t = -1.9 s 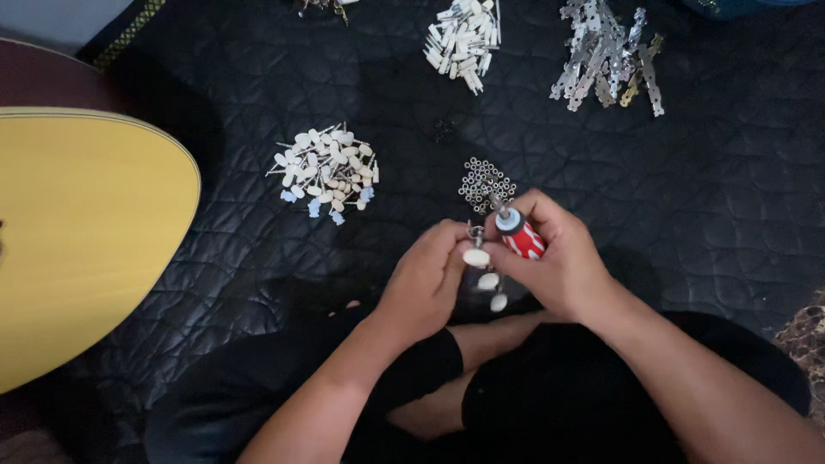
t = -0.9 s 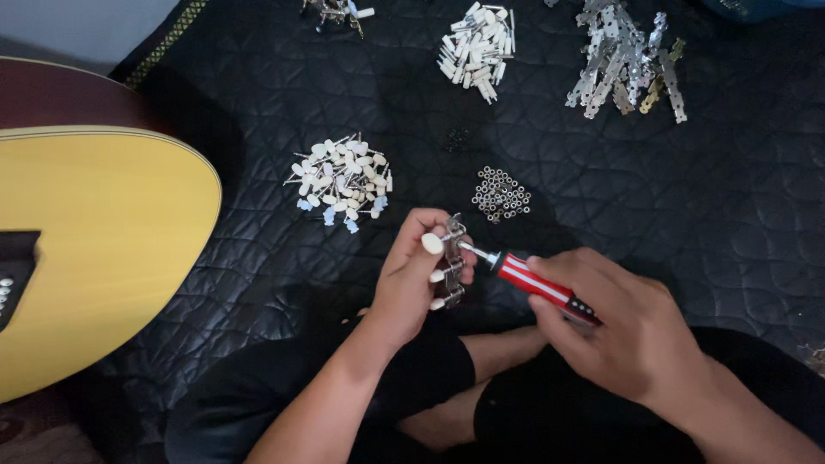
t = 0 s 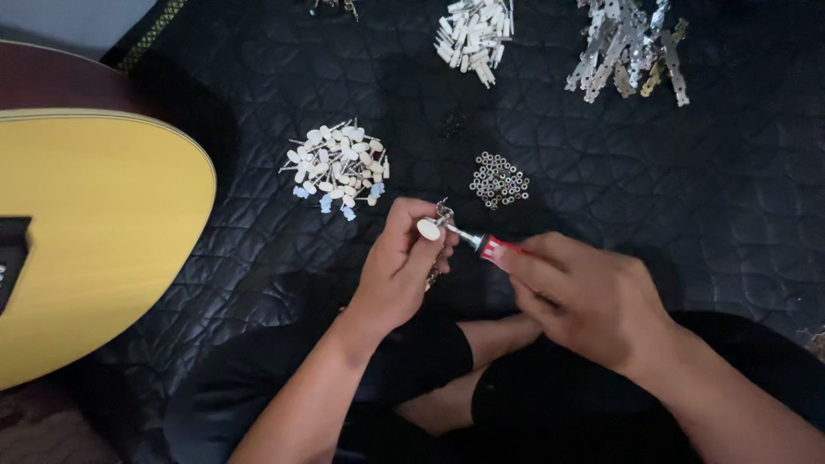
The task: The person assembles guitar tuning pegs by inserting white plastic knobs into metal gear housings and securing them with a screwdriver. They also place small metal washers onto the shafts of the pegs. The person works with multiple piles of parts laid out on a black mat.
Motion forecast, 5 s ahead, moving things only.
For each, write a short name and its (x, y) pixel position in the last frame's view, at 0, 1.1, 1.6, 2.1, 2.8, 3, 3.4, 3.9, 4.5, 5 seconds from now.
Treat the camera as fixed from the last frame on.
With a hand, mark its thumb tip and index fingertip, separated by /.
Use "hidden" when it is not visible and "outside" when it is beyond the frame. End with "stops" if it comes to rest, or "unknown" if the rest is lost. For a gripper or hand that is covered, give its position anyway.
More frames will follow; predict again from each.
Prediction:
American flag pattern screwdriver: (500, 253) (504, 237) (544, 254) (513, 283) (483, 268) (485, 269) (477, 268) (490, 250) (497, 249) (500, 241)
metal tuner plate with white pegs: (440, 237) (432, 235) (429, 239) (428, 237) (412, 230) (417, 230) (423, 231) (426, 235) (434, 242) (435, 241)
left hand: (438, 230)/(441, 225) (435, 219)/(433, 213) (425, 216)/(422, 208) (423, 213)/(424, 205) (408, 217)/(415, 209) (411, 220)/(422, 218) (420, 221)/(425, 221) (422, 210)/(432, 206) (429, 215)/(439, 213) (430, 215)/(439, 209)
right hand: (520, 277)/(493, 253) (527, 270)/(503, 251) (550, 281)/(542, 242) (521, 304)/(506, 272) (480, 282)/(462, 255) (485, 284)/(466, 257) (489, 276)/(471, 273) (493, 274)/(499, 239) (502, 276)/(500, 229) (514, 267)/(538, 207)

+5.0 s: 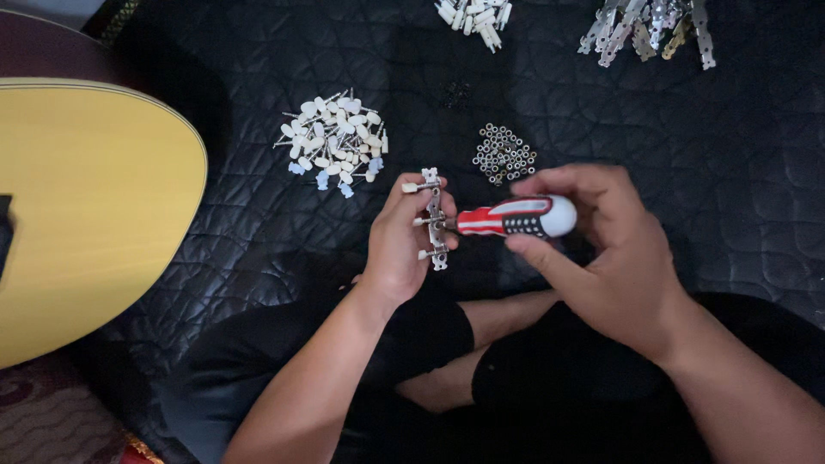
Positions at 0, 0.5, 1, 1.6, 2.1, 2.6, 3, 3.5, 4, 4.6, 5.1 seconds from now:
American flag pattern screwdriver: (503, 219) (497, 214) (497, 208) (491, 211) (496, 209) (496, 211) (486, 208) (478, 204) (500, 197) stops
metal tuner plate with white pegs: (436, 219) (438, 219) (438, 219) (440, 221) (438, 219) (435, 217) (432, 210) (430, 191) (425, 182) (434, 184) (434, 185)
tuning peg with white knob: (420, 222) (423, 222) (423, 222) (425, 223) (424, 221) (421, 220) (421, 215) (418, 207) (416, 198) stops
left hand: (430, 192)/(440, 185) (431, 191)/(443, 186) (432, 192)/(443, 186) (433, 195)/(444, 186) (430, 192)/(442, 185) (426, 191)/(437, 184) (422, 188)/(432, 177) (418, 180)/(427, 158) (440, 195)/(415, 157) stops
right hand: (518, 247)/(545, 182) (524, 236)/(526, 189) (551, 217)/(546, 163) (517, 238)/(525, 179) (537, 223)/(530, 181) (521, 226)/(532, 186) (517, 222)/(517, 188) (522, 227)/(509, 200) (531, 219)/(527, 175) (539, 212)/(560, 150) (541, 214)/(542, 165)

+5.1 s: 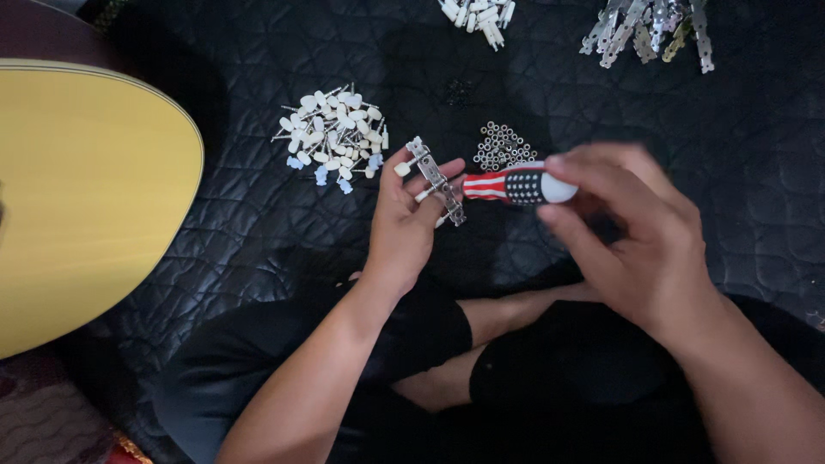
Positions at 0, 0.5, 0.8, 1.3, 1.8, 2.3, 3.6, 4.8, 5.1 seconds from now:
American flag pattern screwdriver: (509, 184) (518, 178) (527, 179) (512, 186) (528, 185) (585, 204) stops
metal tuner plate with white pegs: (436, 180) (437, 182) (443, 186) (453, 201) (454, 199) (451, 195) (452, 236) (446, 184) (459, 179)
tuning peg with white knob: (423, 195) (423, 195) (428, 197) (442, 205) (443, 204) (442, 202) (437, 244) hidden hidden
left hand: (443, 192)/(421, 148) (442, 191)/(421, 154) (446, 193)/(431, 158) (456, 208)/(445, 173) (455, 208)/(446, 172) (450, 205)/(447, 171) (447, 250)/(450, 197) (456, 198)/(440, 160) (461, 197)/(452, 157)
right hand: (547, 210)/(550, 160) (560, 203)/(564, 153) (559, 192)/(565, 148) (531, 186)/(530, 163) (546, 173)/(545, 158) (529, 199)/(528, 198) (560, 172)/(551, 174) (525, 162)/(521, 171) (520, 172)/(514, 183)

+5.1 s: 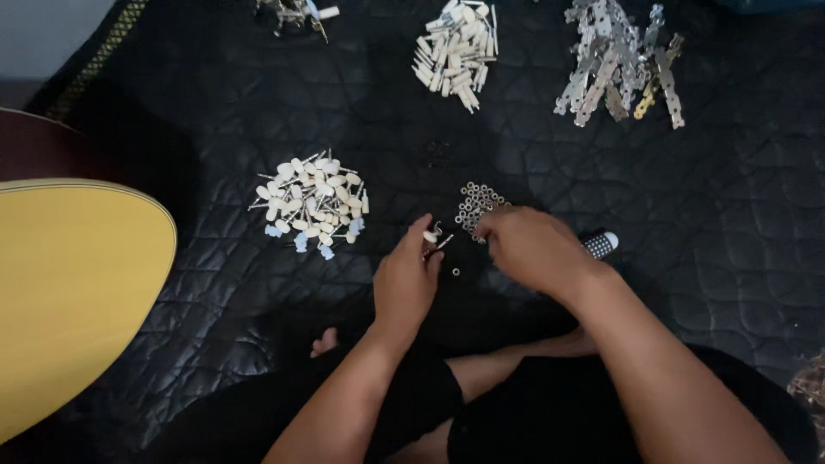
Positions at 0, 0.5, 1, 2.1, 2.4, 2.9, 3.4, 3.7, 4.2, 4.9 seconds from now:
metal tuner plate with white pegs: (434, 238) (430, 234) (443, 236) (423, 234) (431, 233) (432, 225) (433, 220) (470, 255) (455, 291) (428, 255)
thin metal string post: (445, 241) (456, 234) hidden (519, 67) (519, 67) (514, 55) (495, 69) stops
tuning peg with white knob: hidden (425, 251) (435, 253) hidden hidden hidden hidden hidden (449, 288) hidden
left hand: (437, 257)/(426, 217) (449, 247)/(434, 218) (460, 247)/(446, 217) (428, 246)/(417, 214) (435, 249)/(426, 216) (438, 233)/(431, 208) (440, 230)/(433, 205) (468, 246)/(464, 211) (438, 268)/(453, 245) (424, 261)/(434, 240)
right hand: (493, 234)/(488, 243) (504, 206)/(484, 220) (489, 214)/(487, 224) (466, 274)/(459, 259) (494, 185)/(494, 180) (521, 63)/(533, 63) (457, 135)/(447, 124) (486, 251)/(472, 225) (469, 278)/(463, 254) (435, 313)/(420, 291)

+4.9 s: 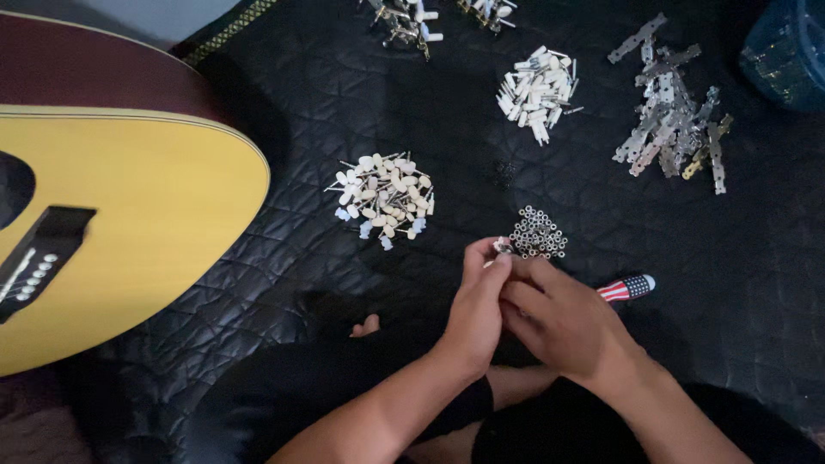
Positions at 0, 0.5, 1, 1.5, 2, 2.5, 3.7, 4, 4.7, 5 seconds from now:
metal tuner plate with white pegs: (503, 255) (502, 271) (489, 259) (526, 348) (509, 318) (519, 324) (539, 316) (542, 311) (551, 274) (555, 270)
tuning peg with white knob: hidden hidden hidden (509, 247) (405, 248) stops
left hand: (500, 260)/(505, 245) (488, 257)/(494, 243) (488, 259)/(491, 238) (520, 325)/(528, 317) (486, 273)/(512, 278) (484, 255)/(519, 271) (538, 281)/(561, 256) (537, 285)/(553, 272) (542, 280)/(554, 244) (538, 285)/(535, 235)
right hand: (502, 308)/(492, 286) (505, 293)/(502, 278) (523, 284)/(523, 281) (514, 268)/(506, 233) (526, 283)/(510, 264) (539, 296)/(530, 283) (564, 286)/(564, 278) (564, 284)/(566, 270) (545, 278)/(564, 256) (557, 285)/(573, 259)

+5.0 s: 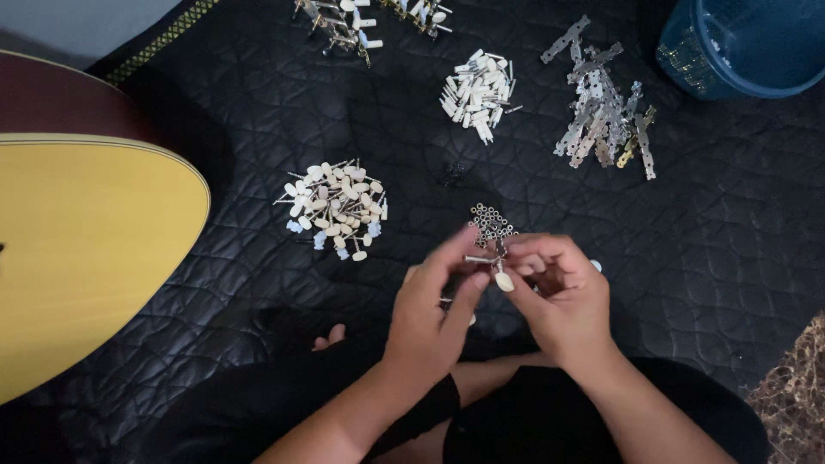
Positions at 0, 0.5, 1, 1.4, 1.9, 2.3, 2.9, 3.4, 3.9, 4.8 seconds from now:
metal tuner plate with white pegs: (496, 264) (482, 257) (487, 273) (480, 263) (481, 261) (476, 256) (478, 255) (479, 259) (487, 267) (475, 271)
left hand: (479, 280)/(473, 232) (474, 280)/(480, 241) (479, 285)/(491, 256) (474, 279)/(471, 247) (475, 275)/(475, 253) (470, 271)/(466, 250) (473, 270)/(468, 250) (471, 274)/(468, 253) (479, 281)/(476, 260) (466, 279)/(473, 265)
right hand: (500, 278)/(513, 252) (494, 282)/(507, 269) (512, 266)/(502, 305) (494, 286)/(500, 264) (496, 285)/(494, 255) (495, 290)/(498, 251) (491, 286)/(488, 254) (502, 285)/(498, 253) (512, 265)/(506, 300) (484, 292)/(487, 273)

